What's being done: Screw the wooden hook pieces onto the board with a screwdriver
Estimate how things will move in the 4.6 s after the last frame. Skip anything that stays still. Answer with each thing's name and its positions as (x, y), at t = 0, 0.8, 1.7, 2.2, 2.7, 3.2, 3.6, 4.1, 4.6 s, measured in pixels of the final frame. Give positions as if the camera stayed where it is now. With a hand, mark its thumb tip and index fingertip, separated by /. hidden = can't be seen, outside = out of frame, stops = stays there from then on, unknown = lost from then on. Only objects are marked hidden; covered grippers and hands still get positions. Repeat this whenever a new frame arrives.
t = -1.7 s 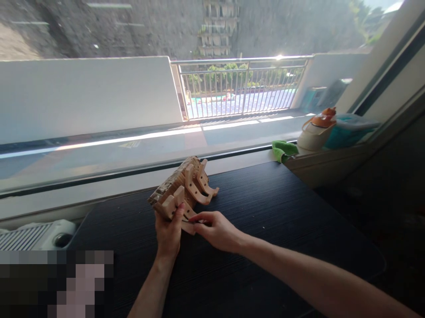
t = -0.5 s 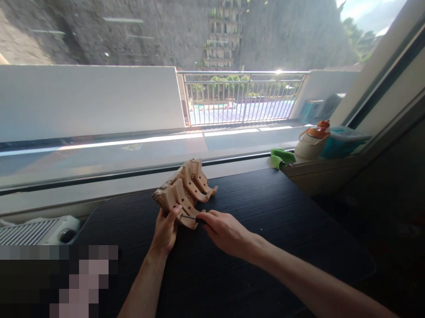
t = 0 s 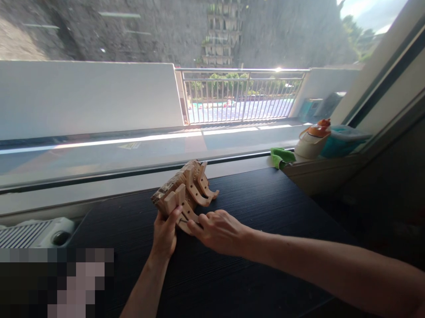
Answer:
right hand: (200, 228)/(190, 222) (198, 228)/(192, 226) (200, 225)/(195, 226) (198, 219)/(195, 217) (194, 226)/(190, 224) (198, 231)/(190, 212) (194, 225)/(189, 224) (196, 225)/(191, 218) (193, 230)/(187, 227)

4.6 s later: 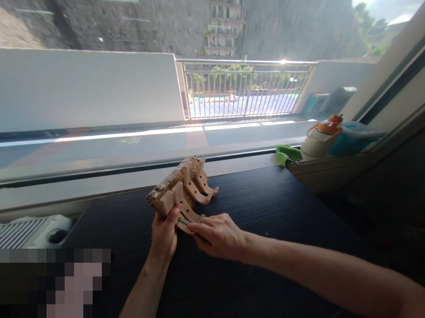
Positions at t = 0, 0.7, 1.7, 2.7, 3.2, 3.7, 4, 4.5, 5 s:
wooden board with curved hooks: (181, 191) (180, 189) (181, 189) (180, 188) (178, 192) (184, 192) (188, 193) stops
black-handled screwdriver: (194, 227) (194, 223) (194, 223) (196, 214) (213, 219) (211, 230) (209, 221) (197, 220) (195, 218)
left hand: (181, 203)/(172, 195) (180, 203)/(171, 195) (181, 203)/(171, 194) (180, 203)/(172, 195) (170, 204)/(174, 199) (176, 205)/(176, 198) (183, 209)/(179, 199) (186, 214)/(181, 205) (193, 216)/(182, 204)
right hand: (195, 233)/(189, 229) (198, 228)/(193, 226) (202, 228)/(196, 225) (197, 216)/(195, 218) (216, 215)/(211, 214) (207, 234)/(200, 226) (211, 228)/(202, 218) (198, 225)/(191, 220) (199, 224)/(192, 221)

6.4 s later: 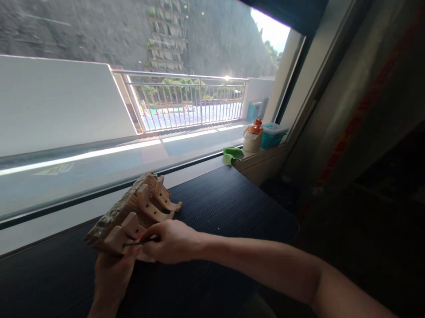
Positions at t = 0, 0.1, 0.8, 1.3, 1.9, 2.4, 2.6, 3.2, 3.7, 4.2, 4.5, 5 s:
left hand: (142, 238)/(130, 232) (142, 239)/(131, 230) (143, 238)/(131, 226) (141, 235)/(128, 225) (143, 237)/(128, 225) (142, 238)/(132, 226) (143, 238)/(132, 227) (142, 238)/(133, 225) (143, 236)/(135, 227) (143, 236)/(131, 225) (143, 236)/(125, 223) (143, 236)/(136, 229)
right hand: (137, 252)/(140, 245) (141, 252)/(140, 244) (140, 243)/(144, 244) (142, 251)/(139, 251) (145, 246)/(139, 246) (147, 239)/(141, 240) (146, 243)/(141, 243) (142, 249)/(136, 246) (141, 253)/(141, 253) (141, 238)/(145, 243) (142, 249)/(139, 240) (144, 246)/(139, 243)

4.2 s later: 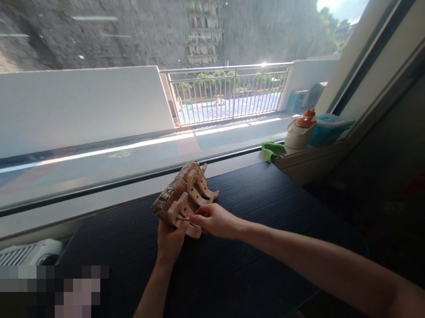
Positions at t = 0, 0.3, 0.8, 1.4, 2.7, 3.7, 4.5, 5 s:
right hand: (190, 217)/(192, 222) (194, 227)/(190, 219) (193, 225)/(188, 221) (190, 232)/(188, 231) (194, 220)/(188, 219) (193, 221)/(186, 219) (191, 217)/(185, 218) (189, 228)/(190, 229)

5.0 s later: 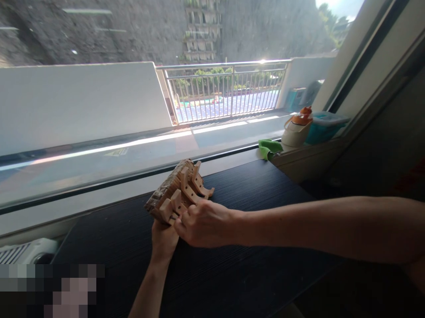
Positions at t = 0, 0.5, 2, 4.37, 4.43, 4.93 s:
right hand: (183, 226)/(185, 226) (190, 214)/(184, 215) (182, 223)/(180, 221) (180, 218)/(176, 217) (180, 221)/(178, 220) (178, 228)/(181, 219)

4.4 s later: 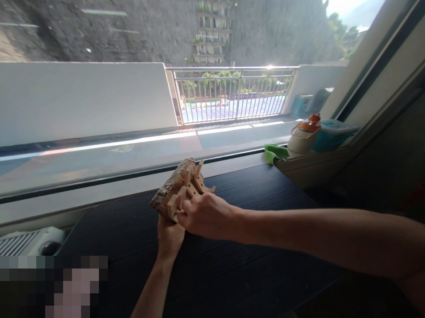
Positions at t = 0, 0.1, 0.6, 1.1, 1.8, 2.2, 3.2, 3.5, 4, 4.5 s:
right hand: (188, 215)/(184, 214) (188, 218)/(185, 218) (185, 225)/(188, 217) (195, 220)/(187, 219) (192, 222)/(185, 217) (190, 221)/(187, 217) (190, 220)/(186, 218) (190, 222)/(184, 219) (190, 222)/(188, 221) (187, 218)/(182, 214)

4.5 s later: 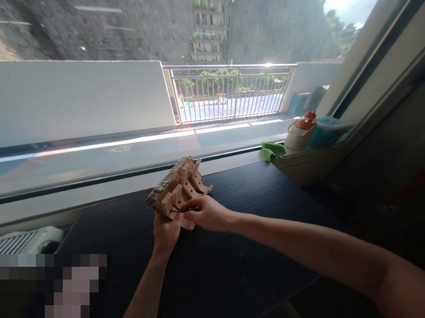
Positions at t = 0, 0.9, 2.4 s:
black-handled screwdriver: (186, 210) (188, 213) (192, 219)
left hand: (183, 208)/(174, 200) (184, 208)/(174, 199) (167, 201)/(168, 200)
right hand: (185, 214)/(180, 211) (184, 217)/(180, 215) (199, 226)/(190, 219)

